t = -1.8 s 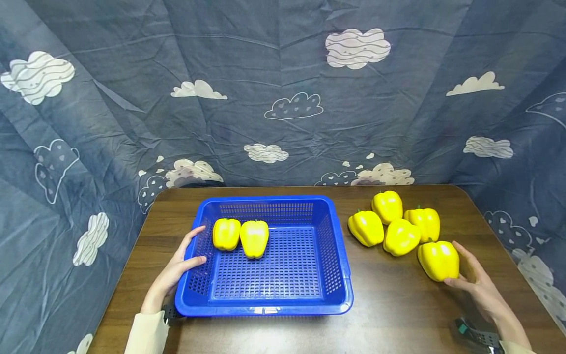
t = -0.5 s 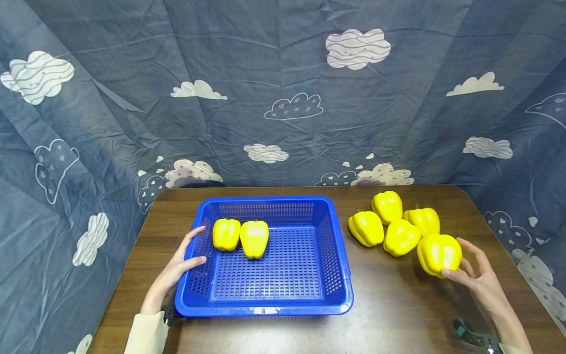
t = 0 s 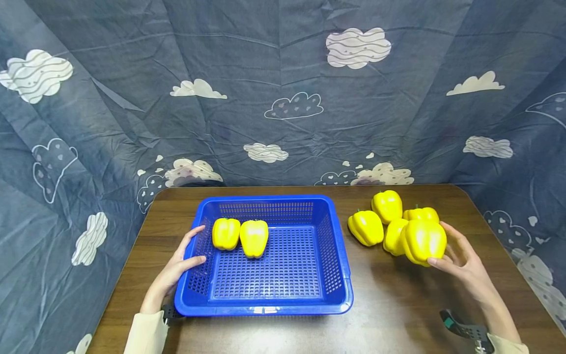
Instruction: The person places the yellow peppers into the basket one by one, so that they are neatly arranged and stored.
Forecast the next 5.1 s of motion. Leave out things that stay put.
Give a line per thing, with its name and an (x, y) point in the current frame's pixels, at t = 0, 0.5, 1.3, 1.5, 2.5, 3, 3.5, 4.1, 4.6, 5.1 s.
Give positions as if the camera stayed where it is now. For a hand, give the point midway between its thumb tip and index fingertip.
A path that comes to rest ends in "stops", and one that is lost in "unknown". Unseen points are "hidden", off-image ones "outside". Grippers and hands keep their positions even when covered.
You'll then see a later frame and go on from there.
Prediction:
yellow bell pepper: (424, 242) (388, 232) (342, 226) (332, 225) (297, 224) (285, 226) (282, 227) (283, 231) stops
right hand: (441, 240) (406, 229) (358, 222) (348, 221) (310, 219) (298, 220) (294, 221) (294, 227) stops

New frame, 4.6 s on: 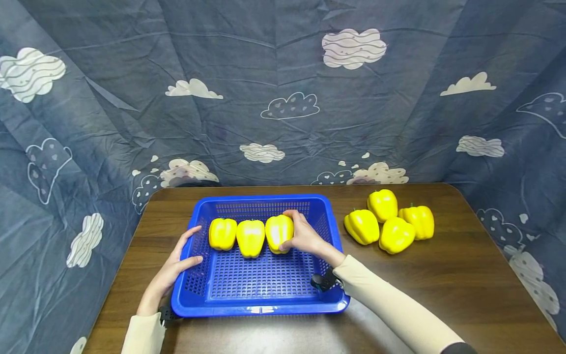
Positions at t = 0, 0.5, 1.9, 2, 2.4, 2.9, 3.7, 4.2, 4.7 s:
right hand: (290, 230) (289, 231) (297, 225) (297, 224) (308, 219) (332, 215) (408, 222) (427, 227) (421, 230)

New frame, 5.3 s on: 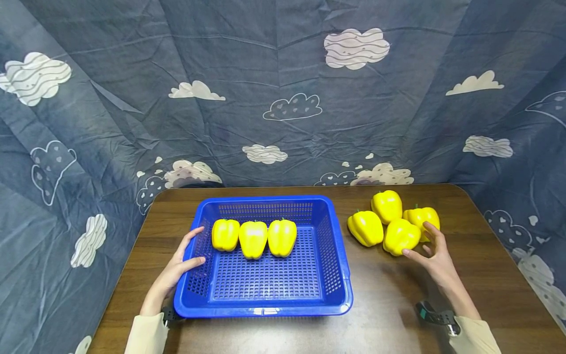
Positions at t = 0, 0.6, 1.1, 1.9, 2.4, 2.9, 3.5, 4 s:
yellow bell pepper: (402, 237) (400, 238) (400, 240) (390, 231) (375, 226) (360, 224) (350, 226) (336, 228)
right hand: (423, 234) (413, 237) (413, 240) (403, 229) (388, 225) (372, 223) (363, 225) (349, 227)

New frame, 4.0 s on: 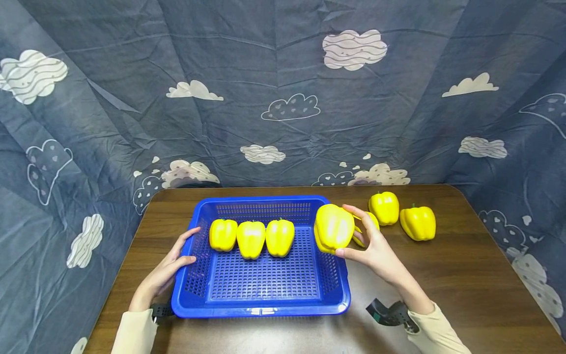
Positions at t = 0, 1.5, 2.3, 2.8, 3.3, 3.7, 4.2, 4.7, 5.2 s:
yellow bell pepper: (334, 228) (237, 253) (217, 266) (215, 272) (216, 276) (216, 281) stops
right hand: (347, 227) (249, 250) (230, 261) (229, 269) (229, 273) (230, 276) (234, 273) stops

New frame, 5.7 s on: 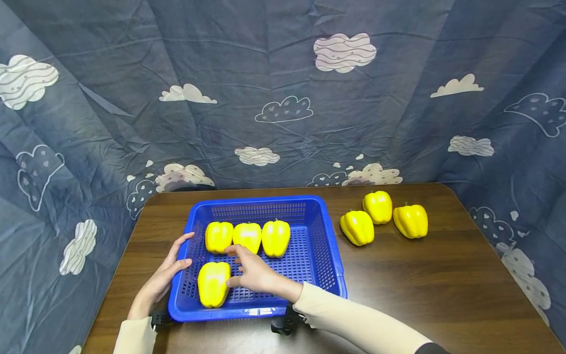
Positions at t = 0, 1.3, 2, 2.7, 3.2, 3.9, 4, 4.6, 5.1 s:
right hand: (235, 265) (287, 245) (328, 230) (357, 221) (370, 220) (372, 222) (372, 222) (371, 226) (368, 225)

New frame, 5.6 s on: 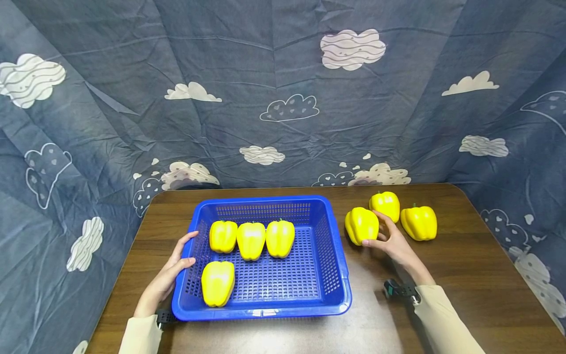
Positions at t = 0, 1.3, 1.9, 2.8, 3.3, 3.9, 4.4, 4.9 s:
yellow bell pepper: (362, 225) (337, 229) (296, 251) (257, 268) (251, 275) (245, 282) (245, 283) (250, 284)
right hand: (376, 224) (352, 228) (308, 248) (269, 264) (263, 271) (262, 279) stops

